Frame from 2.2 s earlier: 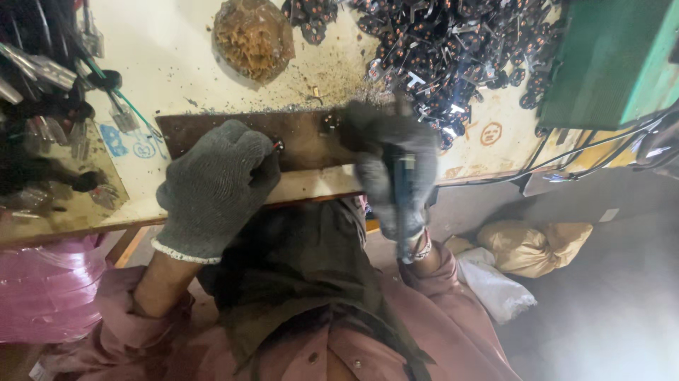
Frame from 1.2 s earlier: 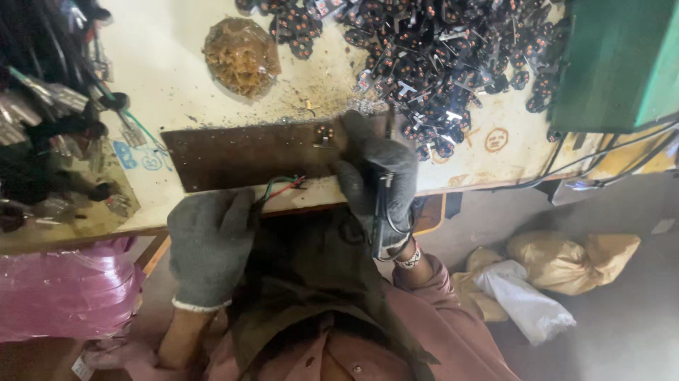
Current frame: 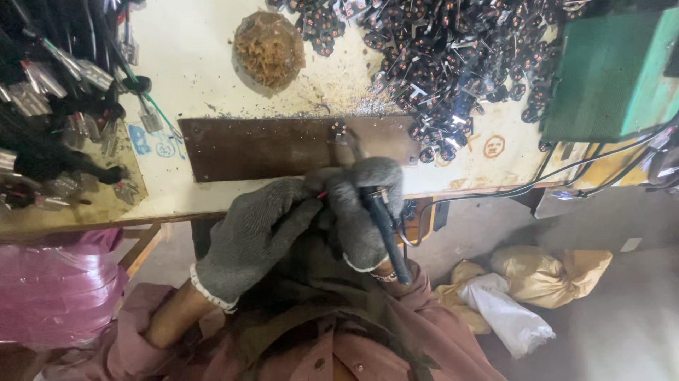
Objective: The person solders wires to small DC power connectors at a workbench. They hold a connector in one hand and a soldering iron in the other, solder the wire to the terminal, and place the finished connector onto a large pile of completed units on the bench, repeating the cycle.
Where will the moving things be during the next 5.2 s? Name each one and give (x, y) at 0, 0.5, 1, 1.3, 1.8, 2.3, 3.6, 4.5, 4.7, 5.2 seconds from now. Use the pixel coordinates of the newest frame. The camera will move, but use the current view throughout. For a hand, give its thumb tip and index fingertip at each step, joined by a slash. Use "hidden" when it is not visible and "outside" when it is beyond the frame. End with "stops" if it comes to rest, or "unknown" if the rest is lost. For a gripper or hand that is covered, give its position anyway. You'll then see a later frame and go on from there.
soldering iron: (375, 205) (361, 200) (390, 192) (381, 196) (383, 200) (383, 210) (391, 203) (391, 207) (367, 217) (360, 217)
black cable with red and green wires: (316, 197) (305, 192) (301, 202) (303, 194) (303, 194) (318, 187) (282, 173) (291, 167) (293, 166) (297, 165)
left hand: (309, 209)/(311, 186) (296, 198)/(299, 190) (297, 216)/(294, 196) (297, 202)/(296, 190) (300, 199)/(296, 190) (313, 207)/(305, 184) (293, 172)/(284, 168) (301, 181)/(290, 163) (302, 171)/(294, 161) (308, 167)/(295, 165)
right hand: (358, 173)/(370, 169) (320, 202)/(322, 185) (348, 173)/(370, 161) (335, 176)/(341, 163) (333, 192)/(368, 164) (326, 196)/(346, 182) (343, 170)/(360, 164) (350, 188)/(359, 172) (351, 202)/(352, 192) (343, 202)/(345, 192)

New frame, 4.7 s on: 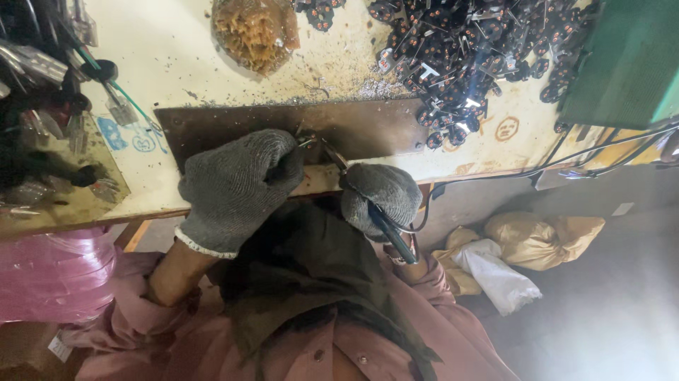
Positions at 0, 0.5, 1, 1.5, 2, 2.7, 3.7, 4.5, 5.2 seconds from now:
soldering iron: (368, 203) (361, 203) (367, 201) (367, 198) (363, 197) (429, 214) (348, 208) (377, 186) (376, 180)
black cable with red and green wires: (289, 152) (292, 151) (298, 151) (298, 150) (298, 149) (295, 160) (301, 158) (302, 169) (296, 159)
small round black connector with metal tab: (307, 139) (307, 139) (307, 139) (307, 139) (307, 139) (302, 149) (312, 147) (304, 129) (302, 121)
left hand: (298, 158)/(289, 147) (304, 153)/(290, 152) (308, 153)/(296, 155) (311, 164)/(296, 147) (309, 160)/(295, 153) (298, 163)/(292, 159) (310, 167)/(296, 163) (303, 182)/(304, 162) (301, 173)/(296, 159)
right hand: (351, 186)/(352, 177) (343, 188)/(345, 177) (339, 189)/(344, 177) (335, 192)/(341, 178) (336, 188)/(343, 174) (375, 169)/(392, 155) (326, 188)/(324, 175) (323, 174)/(333, 162) (337, 166)/(340, 152)

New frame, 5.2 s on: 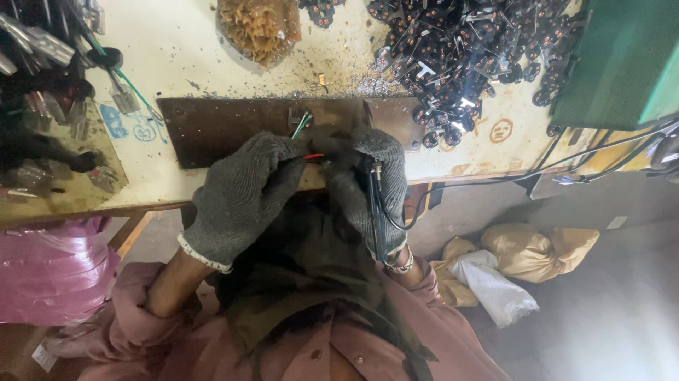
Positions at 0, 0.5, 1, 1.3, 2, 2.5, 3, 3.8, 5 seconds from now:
soldering iron: (373, 180) (384, 189) (384, 179) (378, 183) (362, 177) (362, 177) (368, 208) (354, 209) (351, 216)
black cable with red and green wires: (295, 156) (306, 158) (213, 26) (273, 144) (305, 146) (305, 145) (307, 145) (310, 144) (313, 142)
small round black connector with metal tab: (301, 119) (312, 137) (292, 116) (276, 99) (315, 139) stops
left hand: (300, 169)/(295, 156) (307, 166)/(297, 157) (206, 43)/(200, 45) (286, 145)/(276, 133) (304, 161)/(302, 146) (306, 148)/(303, 137) (305, 151)/(300, 142) (311, 147)/(301, 147) (311, 161)/(307, 149)
right hand: (335, 165)/(338, 151) (335, 171)/(347, 164) (348, 153)/(352, 144) (338, 153)/(341, 137) (321, 162)/(338, 137) (320, 158)/(329, 126) (341, 192)/(346, 177) (342, 187)/(341, 183) (347, 210)/(338, 194)

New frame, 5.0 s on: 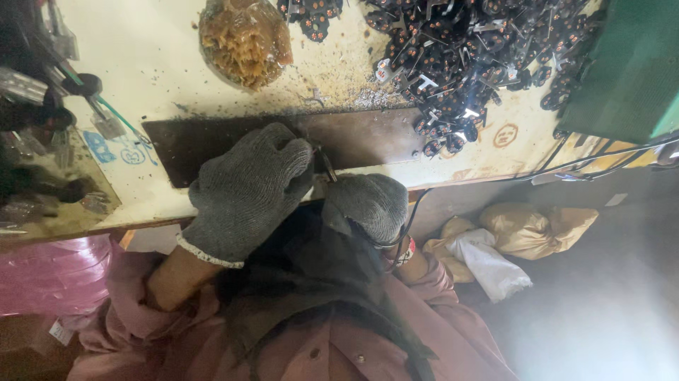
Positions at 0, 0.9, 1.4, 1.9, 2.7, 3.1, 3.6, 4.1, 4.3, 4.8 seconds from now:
soldering iron: (350, 214) (404, 182) (414, 208) (375, 178) (399, 219) (373, 180) (405, 176) (399, 167) (395, 173) (388, 210)
black cable with red and green wires: (309, 151) (267, 155) (267, 156) (268, 153) (281, 159) (310, 155) (295, 142) hidden hidden hidden
small round black connector with metal tab: (315, 149) (277, 154) (278, 150) (277, 150) (289, 154) (309, 141) (338, 124) hidden hidden hidden
left hand: (308, 171)/(303, 159) (269, 159)/(260, 164) (268, 156)/(261, 160) (264, 158)/(260, 163) (283, 160)/(278, 163) (311, 176)/(299, 169) (242, 185)/(239, 151) outside outside (295, 225)/(289, 180)
right hand: (345, 207)/(337, 192) (384, 137)/(391, 130) (380, 144)/(391, 134) (346, 147)/(355, 126) (379, 182)/(380, 163) (339, 155)/(351, 146) (375, 146)/(400, 135) (369, 137)/(391, 123) (368, 145)/(383, 128) (350, 179)/(358, 164)

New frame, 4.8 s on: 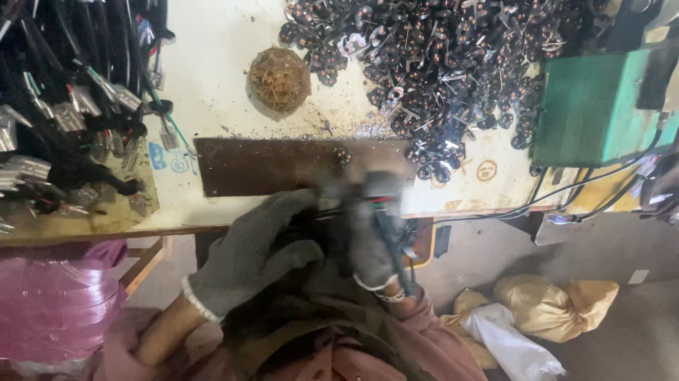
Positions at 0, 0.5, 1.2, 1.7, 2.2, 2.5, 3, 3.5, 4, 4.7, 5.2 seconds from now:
soldering iron: (386, 228) (376, 214) (377, 235) (385, 232) (378, 221) (389, 218) (371, 204) (354, 205) (370, 236) (357, 235) (364, 233)
black cable with red and green wires: (331, 212) (309, 203) (303, 199) (324, 216) (318, 222) (327, 213) (246, 116) (290, 181) (309, 184) stops
small round black connector with metal tab: (343, 157) (343, 157) (343, 157) (343, 157) (343, 157) (343, 157) (339, 161) (316, 170) stops
left hand: (303, 242)/(301, 200) (300, 214)/(297, 202) (301, 211)/(295, 182) (311, 221)/(312, 202) (309, 227)/(308, 210) (319, 224)/(318, 208) (261, 107)/(252, 111) (294, 181)/(285, 173) (310, 190)/(307, 178) (316, 191)/(308, 179) (320, 186)/(310, 181)
right hand: (353, 200)/(359, 188) (336, 210)/(336, 195) (328, 220)/(336, 208) (337, 220)/(359, 199) (325, 220)/(333, 206) (343, 210)/(372, 187) (339, 181)/(356, 162) (322, 186)/(332, 172) (346, 226)/(354, 217) (335, 229)/(345, 215) (344, 225)/(351, 210)

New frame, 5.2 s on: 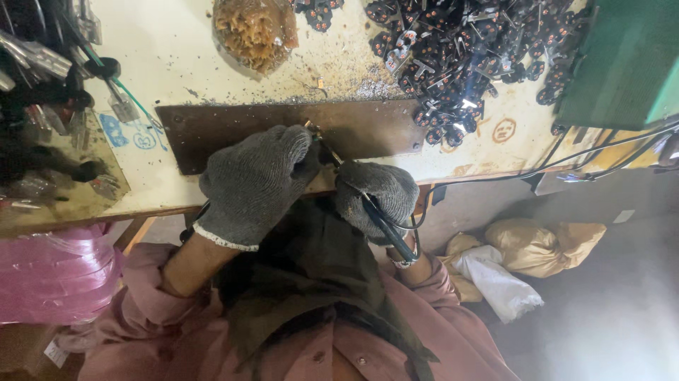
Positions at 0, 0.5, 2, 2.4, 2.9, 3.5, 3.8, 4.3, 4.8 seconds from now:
soldering iron: (365, 201) (353, 206) (409, 193) (378, 178) (378, 198) (384, 184) (385, 181) (379, 178) (389, 180)
black cable with red and green wires: (307, 148) (306, 147) (309, 153) (309, 151) (303, 165) (304, 165) (302, 160) (309, 164) (317, 166)
small round black connector with metal tab: (313, 131) (313, 131) (314, 145) (316, 146) (322, 138) (312, 136) (303, 131) (308, 136) (319, 142)
left hand: (315, 152)/(302, 146) (311, 156)/(301, 148) (315, 162)/(302, 158) (319, 166)/(297, 156) (318, 170)/(299, 150) (299, 177)/(297, 161) (302, 173)/(303, 156) (307, 176)/(304, 163) (319, 178)/(318, 164)
right hand: (342, 192)/(350, 177) (336, 197)/(338, 186) (384, 172)/(383, 170) (337, 160)/(342, 141) (328, 183)/(330, 166) (333, 177)/(343, 158) (332, 169)/(328, 150) (330, 177)/(346, 146) (345, 171)/(366, 152)

